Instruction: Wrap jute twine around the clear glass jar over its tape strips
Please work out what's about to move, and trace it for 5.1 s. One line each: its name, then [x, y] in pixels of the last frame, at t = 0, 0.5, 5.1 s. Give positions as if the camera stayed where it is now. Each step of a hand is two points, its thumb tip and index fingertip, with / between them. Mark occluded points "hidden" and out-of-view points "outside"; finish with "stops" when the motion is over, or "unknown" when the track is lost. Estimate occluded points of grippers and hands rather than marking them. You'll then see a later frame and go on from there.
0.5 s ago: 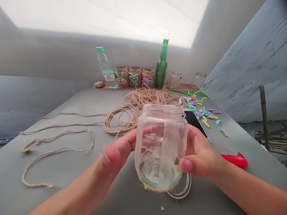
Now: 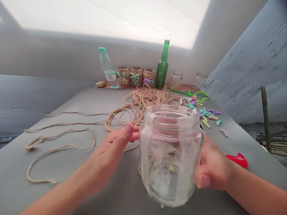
clear glass jar with tape strips: [170, 154] [182, 149] [186, 138]
long jute twine: [140, 170] [143, 169] [141, 147]
right hand: [197, 190]/[157, 123] [196, 194]/[174, 119] [181, 164]/[182, 123]

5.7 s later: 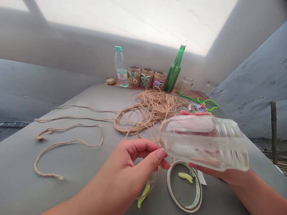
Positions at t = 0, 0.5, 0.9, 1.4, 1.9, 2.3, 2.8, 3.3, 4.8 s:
clear glass jar with tape strips: [204, 142] [198, 135] [193, 133] [191, 134] [186, 136] [184, 140] [163, 120] [160, 120] [169, 132]
long jute twine: [160, 152] [162, 153] [162, 154] [162, 151] [159, 151] [157, 159] [160, 158] [174, 154] [172, 167]
folded yellow pipe cleaner: [143, 195] [143, 195] [145, 200] [143, 199] [152, 202] stops
left hand: [169, 148]/[167, 164] [175, 153]/[173, 173] [181, 157]/[181, 185] [183, 171]/[173, 168] [177, 161]/[168, 133] [187, 170]/[174, 143] [157, 132]/[163, 129] [152, 126]/[165, 129] [153, 130]/[174, 137]
right hand: [188, 170]/[191, 116] [188, 158]/[176, 128] [187, 158]/[177, 120] [195, 159]/[175, 120] [195, 160]/[173, 122] [200, 165]/[170, 135] [178, 202]/[164, 134] [179, 155]/[177, 158] [170, 165]/[170, 136]

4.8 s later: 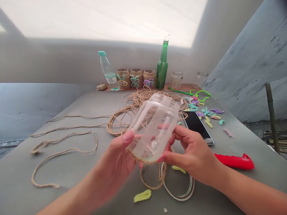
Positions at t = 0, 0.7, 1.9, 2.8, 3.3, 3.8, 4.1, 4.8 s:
clear glass jar with tape strips: [153, 128] [148, 127] [147, 130] [151, 129] [149, 129] [149, 126] [149, 123] [146, 122]
long jute twine: [159, 161] [160, 157] [163, 161] [162, 162] [163, 160] [160, 157] [162, 155] [162, 151]
left hand: [133, 130]/[156, 133] [151, 150]/[151, 129] [137, 144]/[160, 141] unknown
right hand: [157, 160]/[157, 132] [159, 155]/[160, 127] [162, 159]/[162, 127] [160, 164]/[158, 125] [161, 160]/[159, 124] [161, 160]/[162, 122] [163, 162]/[167, 120] [162, 153]/[166, 135]

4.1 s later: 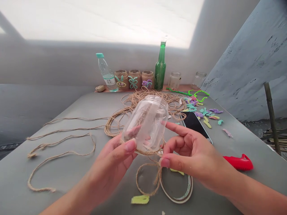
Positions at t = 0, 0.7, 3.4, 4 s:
long jute twine: [159, 157] [159, 153] [158, 157] [162, 149]
left hand: [135, 140]/[147, 127] [127, 134]/[148, 131] [134, 141]/[144, 126] [129, 130]/[148, 129]
right hand: [160, 164]/[165, 121] [159, 155]/[164, 136] [157, 157]/[158, 125] [162, 147]/[160, 122]

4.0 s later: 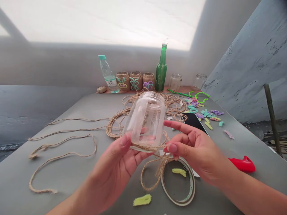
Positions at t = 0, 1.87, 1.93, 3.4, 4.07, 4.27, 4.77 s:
clear glass jar with tape strips: [146, 122] [155, 132] [154, 128] [142, 121] [149, 127] [150, 129] [152, 128]
long jute twine: [164, 150] [157, 168] [158, 163] [161, 151] [161, 160] [159, 165] [162, 162]
right hand: [165, 148]/[162, 123] [154, 169]/[152, 141] [155, 166]/[153, 139] [161, 148]/[160, 129] [161, 158]/[152, 135] [160, 160]/[152, 140] [161, 157]/[158, 135]

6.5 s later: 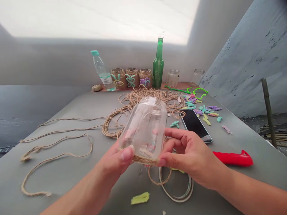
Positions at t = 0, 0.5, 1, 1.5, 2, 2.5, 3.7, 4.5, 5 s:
clear glass jar with tape strips: [144, 130] [144, 135] [144, 130] [143, 127] [126, 120] [119, 119] [134, 124] [138, 128] [138, 132]
long jute twine: [157, 164] [153, 168] [157, 161] [156, 155] [157, 145] [157, 148] [157, 150] [158, 156] [158, 162]
right hand: [155, 164]/[152, 134] [151, 171]/[148, 152] [154, 164]/[152, 133] [155, 155]/[156, 127] [161, 152]/[157, 132] [176, 115]/[174, 111] [161, 151]/[161, 154] [159, 154]/[148, 127] [160, 159]/[149, 126]

